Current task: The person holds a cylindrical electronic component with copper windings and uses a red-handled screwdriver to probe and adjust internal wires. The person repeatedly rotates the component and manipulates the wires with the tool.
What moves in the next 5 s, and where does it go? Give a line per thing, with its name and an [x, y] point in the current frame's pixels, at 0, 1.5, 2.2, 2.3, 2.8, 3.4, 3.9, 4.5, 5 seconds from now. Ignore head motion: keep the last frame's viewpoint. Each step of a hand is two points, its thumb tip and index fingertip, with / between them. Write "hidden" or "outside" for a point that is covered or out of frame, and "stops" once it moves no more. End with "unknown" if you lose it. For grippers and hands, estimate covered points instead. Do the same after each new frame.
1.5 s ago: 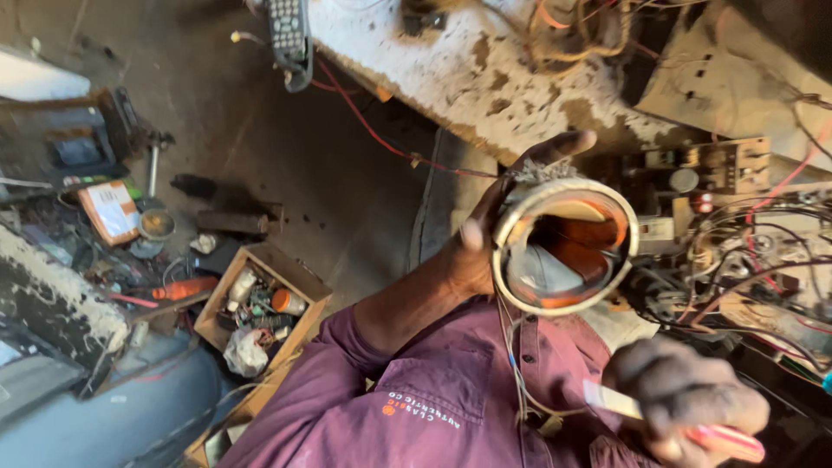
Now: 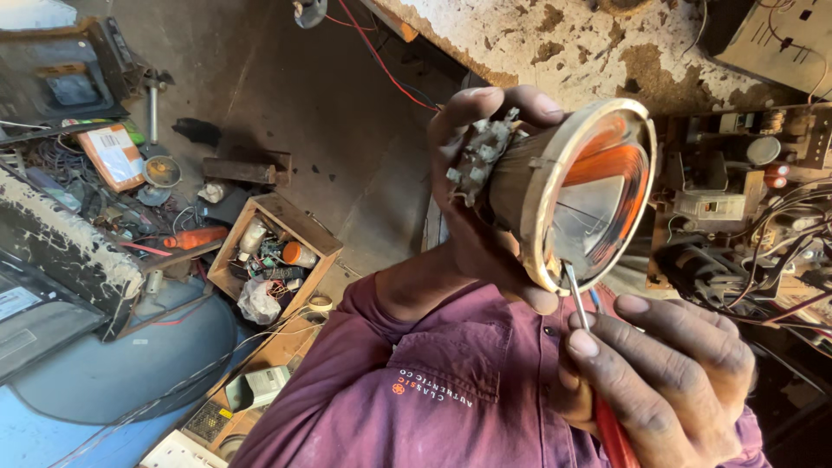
deflection yoke with copper windings: [566, 192] [565, 281] [567, 292] [564, 294] [555, 289] [568, 287] [568, 284] [564, 285] [542, 244]
red-handled screwdriver: [603, 396] [738, 380] [730, 387] [726, 383] [696, 395] [721, 388] [714, 382] [701, 385] [671, 351]
left hand: [540, 310]/[483, 96] [499, 331]/[472, 303] [518, 327]/[472, 309] [514, 319]/[469, 307] [473, 334]/[458, 298] [486, 327]/[466, 297] [496, 331]/[466, 302] [492, 325]/[461, 298] [504, 284]/[467, 257]
right hand: [561, 340]/[578, 331] [713, 382]/[687, 359] [689, 390]/[674, 365] [688, 392]/[671, 366] [666, 401]/[657, 372] [686, 394]/[663, 365] [670, 387]/[657, 358] [645, 385]/[636, 349] [625, 354]/[611, 320]

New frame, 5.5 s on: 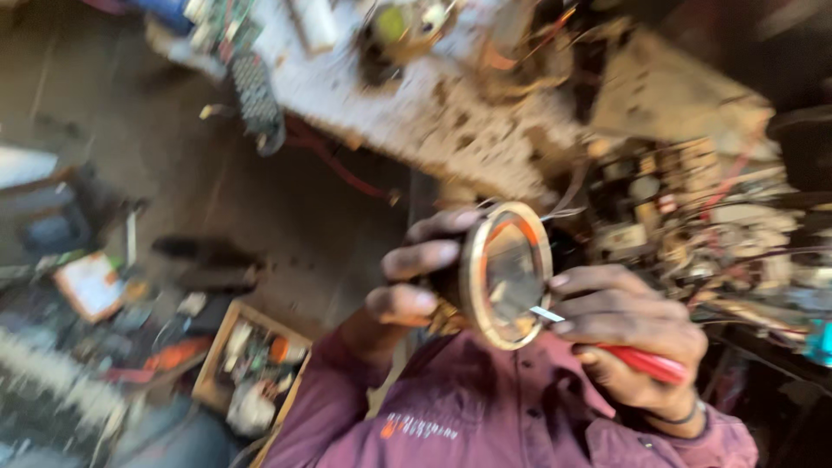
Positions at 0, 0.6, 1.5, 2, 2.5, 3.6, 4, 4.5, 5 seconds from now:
deflection yoke with copper windings: [499, 276] [489, 282] [500, 287] [491, 275] [479, 249] [481, 240] [490, 227] [459, 192] [372, 214]
red-handled screwdriver: [618, 351] [604, 355] [609, 383] [595, 368] [563, 351] [561, 284] [582, 295] [695, 288] [465, 335]
left hand: [456, 320]/[431, 296] [472, 326]/[423, 302] [493, 329]/[425, 313] [499, 314]/[421, 297] [524, 282]/[421, 269] [499, 291]/[456, 208] [501, 292]/[450, 191] [467, 252]/[403, 170] [297, 221]/[350, 165]
right hand: [572, 357]/[565, 329] [569, 357]/[559, 333] [556, 371]/[556, 345] [548, 355]/[549, 331] [531, 321]/[534, 302] [515, 276]/[518, 271] [534, 264]/[528, 259] [616, 275]/[611, 273] [462, 335]/[463, 326]

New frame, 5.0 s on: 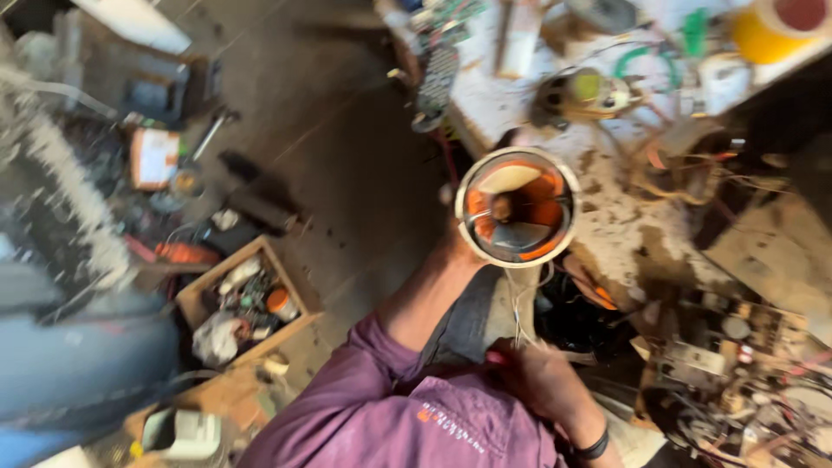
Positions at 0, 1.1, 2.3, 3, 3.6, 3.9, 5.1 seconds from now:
deflection yoke with copper windings: [516, 207] [623, 312] [613, 331] [607, 339] [615, 333] [615, 334] [607, 349]
red-handled screwdriver: [497, 358] outside outside [579, 448] [584, 441] [586, 444] [581, 463]
left hand: [457, 178]/[520, 159] [553, 318]/[617, 254] [546, 300]/[644, 269] [573, 297]/[623, 300] [573, 297]/[615, 287] [564, 314]/[610, 282] [549, 371]/[595, 317]
right hand: [494, 356]/[498, 350] outside/[710, 453] [564, 446]/[587, 426] [554, 428]/[549, 425] [550, 426]/[552, 420] [553, 427]/[553, 420] outside/[551, 460]

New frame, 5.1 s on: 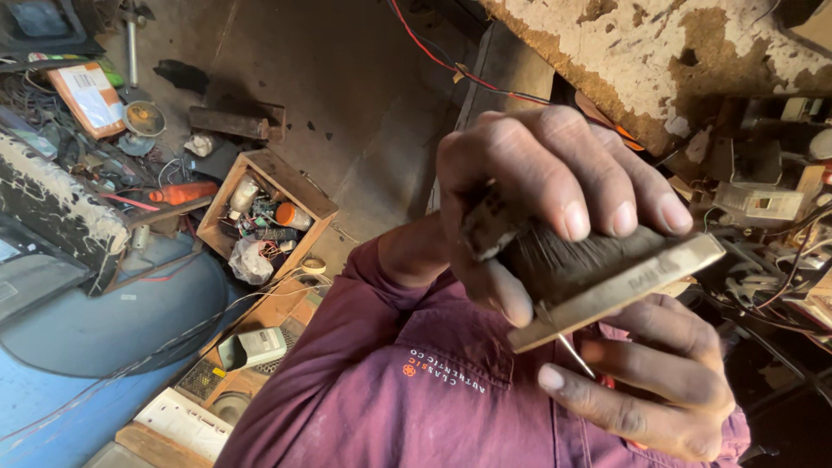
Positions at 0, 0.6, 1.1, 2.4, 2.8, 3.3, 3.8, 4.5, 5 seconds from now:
deflection yoke with copper windings: [591, 266] [597, 286] [605, 282] [603, 297] [604, 292] [604, 275] [616, 280] [646, 219] [620, 106]
red-handled screwdriver: [591, 371] [618, 380] [619, 377] [697, 438] [707, 424] [683, 396] [666, 406] [686, 348] [787, 340]
left hand: [506, 316]/[569, 218] [500, 327]/[549, 254] [499, 331]/[532, 255] [475, 282]/[553, 238] [481, 282]/[552, 237] [474, 253]/[542, 210] [471, 268]/[556, 202] [537, 181]/[605, 128] [553, 78]/[617, 62]
right hand: [566, 389]/[552, 378] [593, 401]/[573, 377] [577, 380]/[574, 364] [622, 403]/[638, 383] [630, 400]/[646, 380] [655, 433]/[655, 399] [633, 401]/[633, 376] [650, 347]/[660, 300] [751, 308]/[772, 263]

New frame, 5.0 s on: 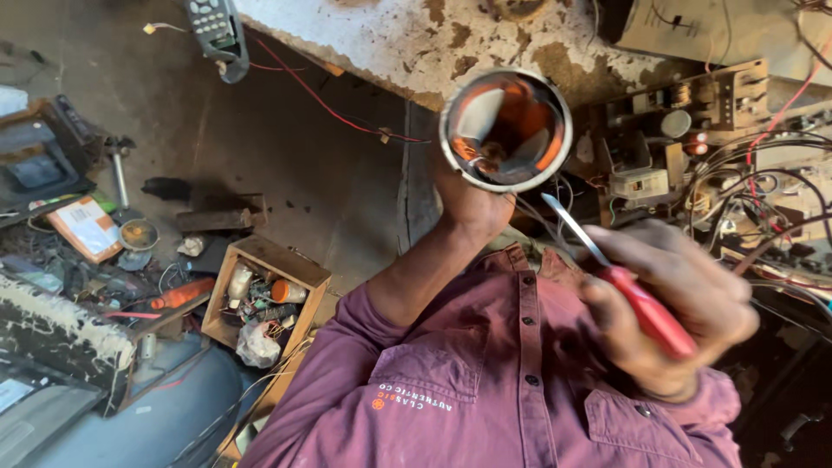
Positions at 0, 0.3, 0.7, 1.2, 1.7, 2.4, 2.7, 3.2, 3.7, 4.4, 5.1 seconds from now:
deflection yoke with copper windings: [504, 131] [549, 206] [549, 187] [545, 181] [546, 178] [542, 185] [534, 190] [539, 198] [535, 198] [541, 214] [543, 215]
red-handled screwdriver: [628, 286] [644, 271] [621, 264] [619, 277] [611, 275] [576, 272] [591, 297] [568, 295] [567, 291] [632, 279] [604, 273]
left hand: [444, 124]/[489, 100] [485, 148]/[567, 155] [481, 153]/[562, 149] [471, 154]/[522, 136] [468, 155]/[504, 135] [466, 168]/[492, 140] [463, 166]/[490, 146] [459, 190]/[489, 154] [454, 194]/[487, 156] [476, 199]/[507, 160] [492, 203]/[517, 171]
right hand: [591, 268]/[605, 229] [602, 260]/[626, 221] [586, 247]/[606, 219] [580, 246]/[599, 221] [580, 245]/[594, 226] [543, 244]/[574, 218] [560, 277]/[580, 244] [537, 282]/[564, 256] [539, 285]/[567, 263] [576, 260]/[593, 267] [539, 245]/[585, 257]

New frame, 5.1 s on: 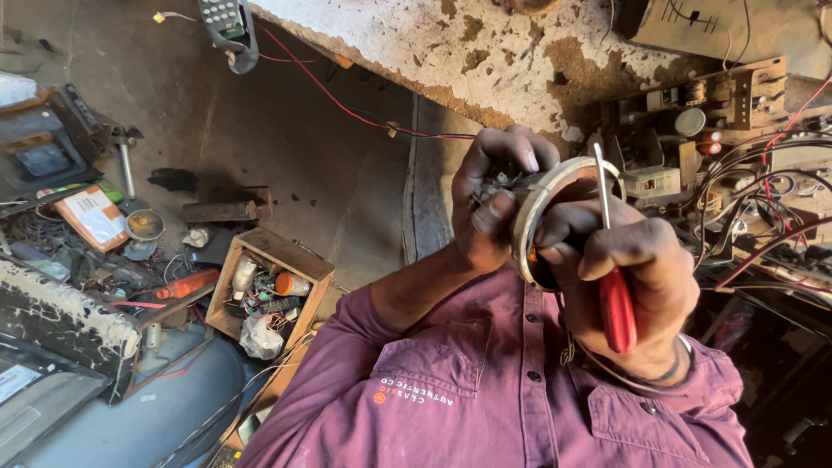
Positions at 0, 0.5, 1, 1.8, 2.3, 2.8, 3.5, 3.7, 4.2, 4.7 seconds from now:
deflection yoke with copper windings: [553, 212] [552, 213] [552, 213] [552, 212] [554, 208] [560, 233] [556, 226] [556, 221] stops
red-handled screwdriver: [614, 273] [618, 271] [626, 268] [629, 266] [628, 266] [631, 278] [638, 274] [630, 279] [627, 276] [636, 267]
left hand: [501, 199]/[527, 167] [505, 200]/[528, 166] [504, 201]/[527, 165] [504, 200]/[526, 164] [506, 194]/[531, 163] [520, 221]/[542, 182] [517, 210]/[542, 176] [511, 207]/[541, 172] [514, 204]/[539, 171] [519, 200]/[544, 168]
right hand: [547, 242]/[595, 256] [551, 249]/[601, 261] [556, 240]/[609, 265] [563, 237]/[615, 266] [564, 236]/[616, 256] [562, 272]/[616, 270] [563, 259]/[616, 264] [559, 246]/[621, 261] [558, 252]/[614, 263] [564, 244]/[620, 256]

